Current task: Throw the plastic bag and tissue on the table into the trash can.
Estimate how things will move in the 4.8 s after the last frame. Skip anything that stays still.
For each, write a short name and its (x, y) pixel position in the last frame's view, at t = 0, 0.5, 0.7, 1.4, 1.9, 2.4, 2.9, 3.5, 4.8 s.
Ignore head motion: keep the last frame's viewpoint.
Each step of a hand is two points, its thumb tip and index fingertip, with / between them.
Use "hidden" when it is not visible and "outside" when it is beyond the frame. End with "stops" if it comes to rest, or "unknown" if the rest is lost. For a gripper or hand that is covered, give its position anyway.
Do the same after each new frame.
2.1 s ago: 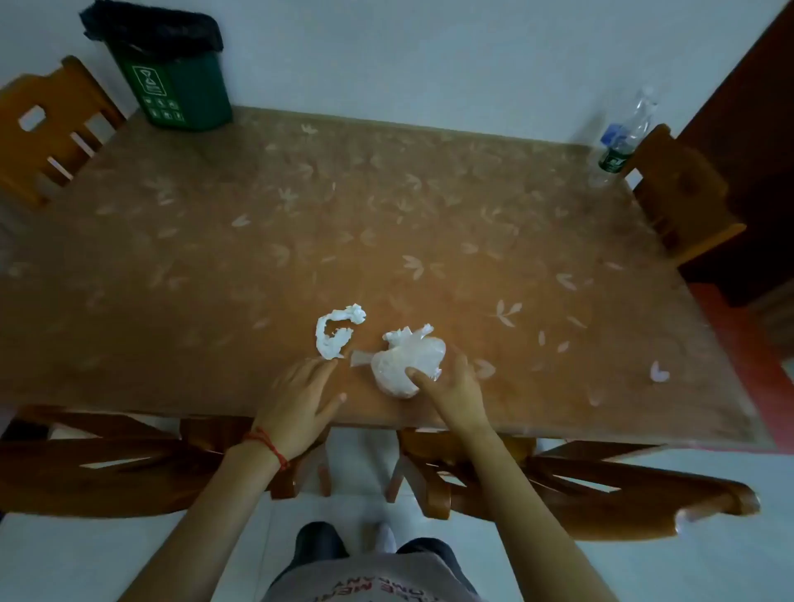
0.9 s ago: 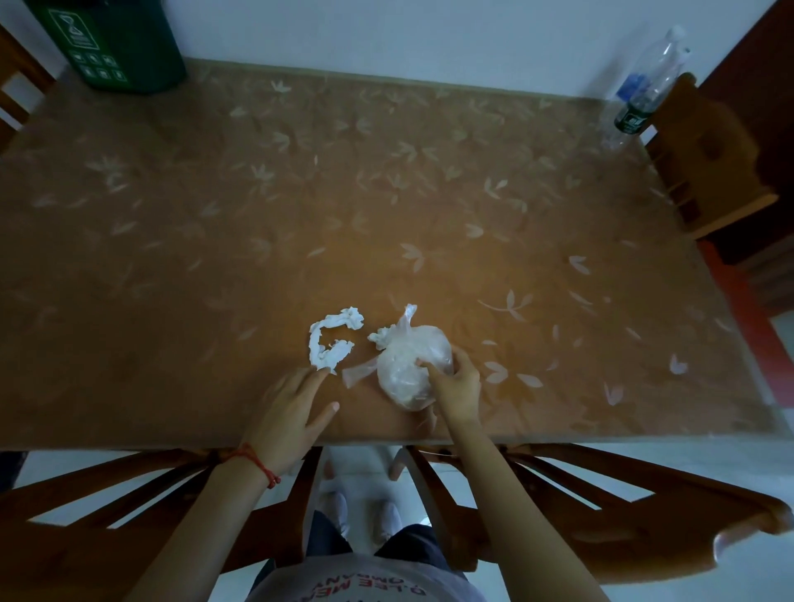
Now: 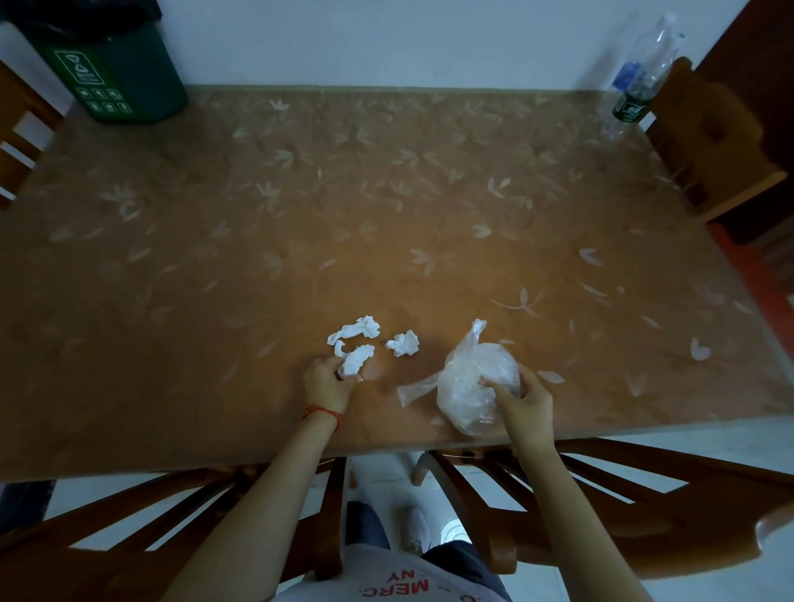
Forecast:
translucent white plastic bag: (475, 385) (469, 381) (455, 374) (329, 382) (193, 436) outside outside outside outside
crumpled white tissue: (356, 360) (357, 356) (344, 357) (197, 405) outside outside hidden outside outside
left hand: (361, 379)/(355, 382) (343, 383)/(347, 390) (338, 376)/(338, 374) (200, 422)/(191, 412) outside outside unknown
right hand: (480, 379)/(492, 363) (475, 375)/(486, 364) (461, 369)/(470, 358) (341, 373)/(346, 368) (186, 431)/(202, 402) outside outside outside outside

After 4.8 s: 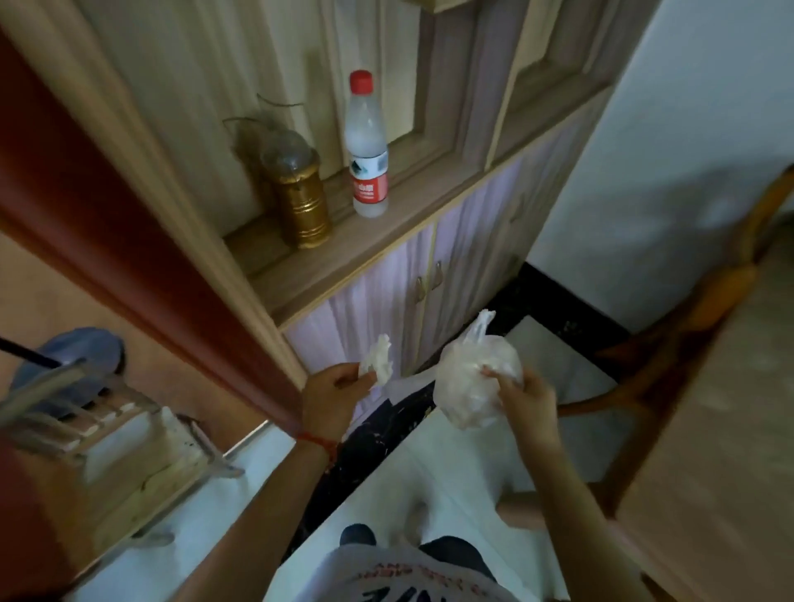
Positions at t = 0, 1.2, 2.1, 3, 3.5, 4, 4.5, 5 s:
translucent white plastic bag: (475, 379) (687, 222) (786, 145) outside outside outside outside hidden
crumpled white tissue: (377, 360) (613, 183) (722, 122) outside outside hidden hidden hidden
left hand: (374, 376)/(377, 383) (605, 189)/(609, 188) (715, 130)/(716, 124) outside outside outside outside outside
right hand: (486, 368)/(490, 380) (703, 218)/(707, 217) outside outside outside outside outside outside

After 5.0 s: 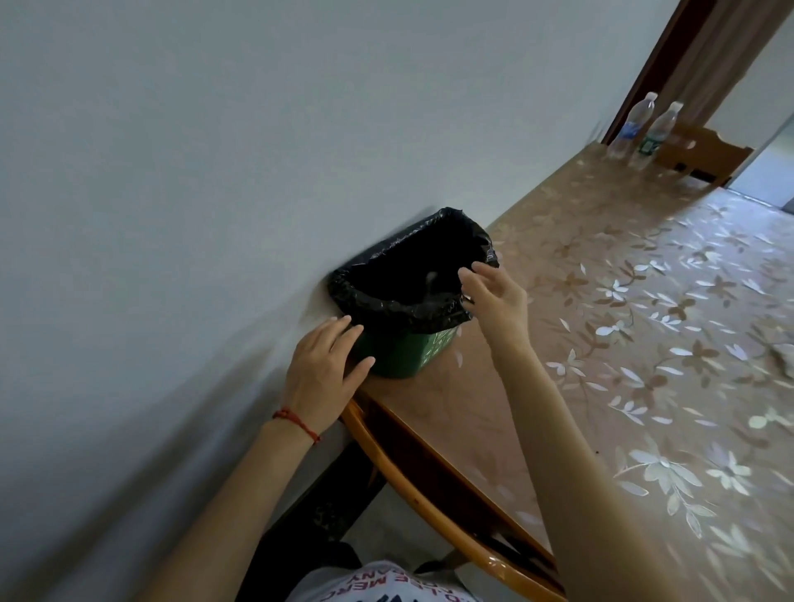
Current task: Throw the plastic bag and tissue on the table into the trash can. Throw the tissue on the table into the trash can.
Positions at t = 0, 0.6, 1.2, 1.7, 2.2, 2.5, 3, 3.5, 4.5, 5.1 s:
left hand: (369, 358)/(355, 335) (402, 392)/(390, 369) (533, 472)/(538, 436) outside outside outside outside unknown
right hand: (459, 271)/(470, 266) (453, 414)/(478, 383) (606, 520)/(650, 504) outside outside outside unknown

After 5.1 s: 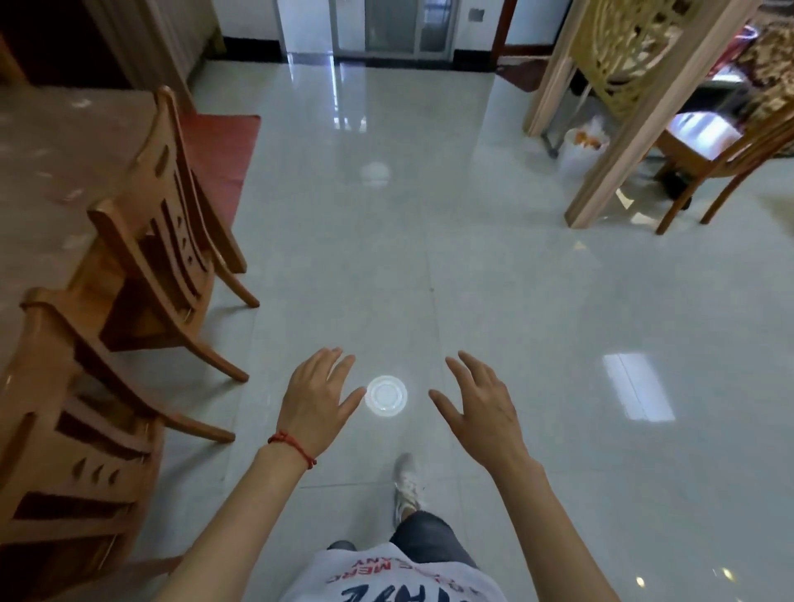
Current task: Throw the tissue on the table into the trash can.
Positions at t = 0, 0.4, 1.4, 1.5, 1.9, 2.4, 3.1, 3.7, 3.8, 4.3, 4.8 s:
left hand: (360, 387)/(344, 369) (377, 267)/(355, 276) (291, 201)/(269, 197) (282, 207)/(257, 200) (252, 226)/(226, 234) (206, 233)/(185, 261) outside outside outside outside outside
right hand: (432, 389)/(450, 361) (438, 274)/(443, 253) (323, 153)/(328, 160) (309, 146)/(313, 159) (267, 169)/(264, 176) (227, 196)/(213, 195) (28, 202)/(11, 197) outside outside outside outside

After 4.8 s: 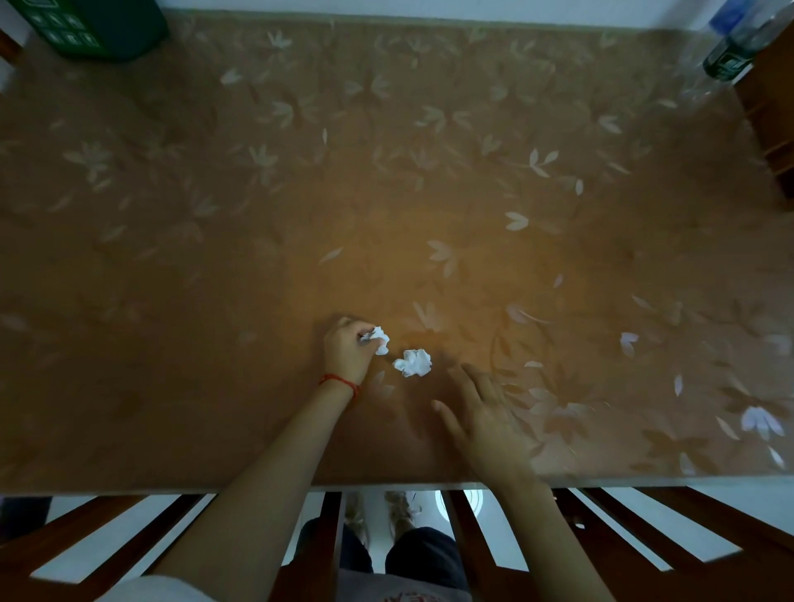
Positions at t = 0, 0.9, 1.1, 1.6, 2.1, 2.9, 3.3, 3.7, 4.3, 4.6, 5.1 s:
long twisted white tissue: (377, 339) (329, 370) (324, 374) (299, 404) (194, 492) outside outside outside outside outside outside
small white tissue wad: (413, 362) (408, 362) (405, 367) (392, 384) (298, 455) outside outside outside outside outside outside
left hand: (378, 343)/(375, 334) (333, 364)/(334, 359) (327, 368)/(326, 362) (301, 394)/(298, 387) (184, 483)/(172, 474) outside outside outside outside outside outside
right hand: (436, 398)/(449, 374) (402, 363)/(403, 344) (402, 369)/(398, 354) (387, 380)/(385, 391) (291, 442)/(287, 454) outside outside outside outside outside outside

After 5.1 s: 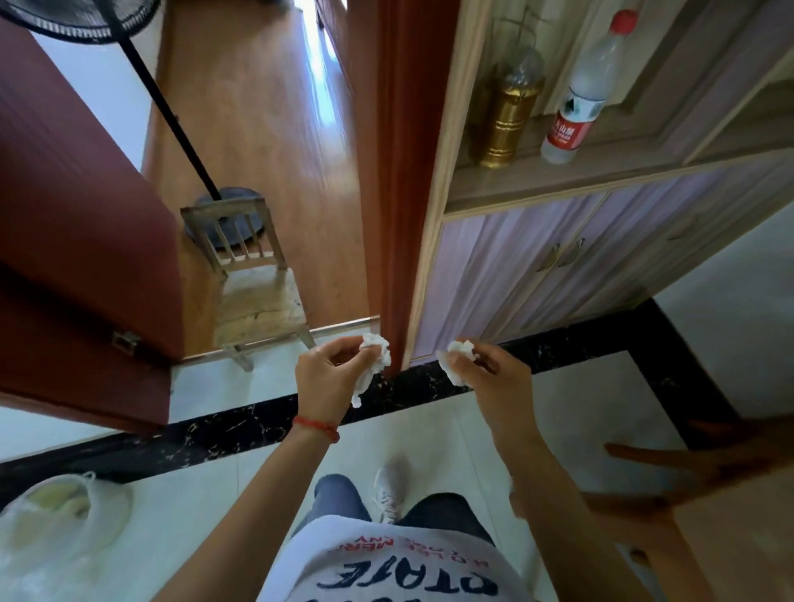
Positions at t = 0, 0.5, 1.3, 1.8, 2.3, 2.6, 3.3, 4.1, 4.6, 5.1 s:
long twisted white tissue: (373, 357) (471, 296) (601, 325) (753, 304) outside outside outside outside outside outside
small white tissue wad: (457, 360) (533, 318) (642, 384) outside outside outside outside outside outside outside
left hand: (380, 345)/(374, 339) (478, 288)/(480, 288) (608, 325)/(620, 321) (759, 302)/(773, 299) outside outside outside outside outside outside
right hand: (448, 351)/(450, 343) (527, 313)/(532, 305) (638, 377)/(643, 377) outside outside outside outside outside outside outside

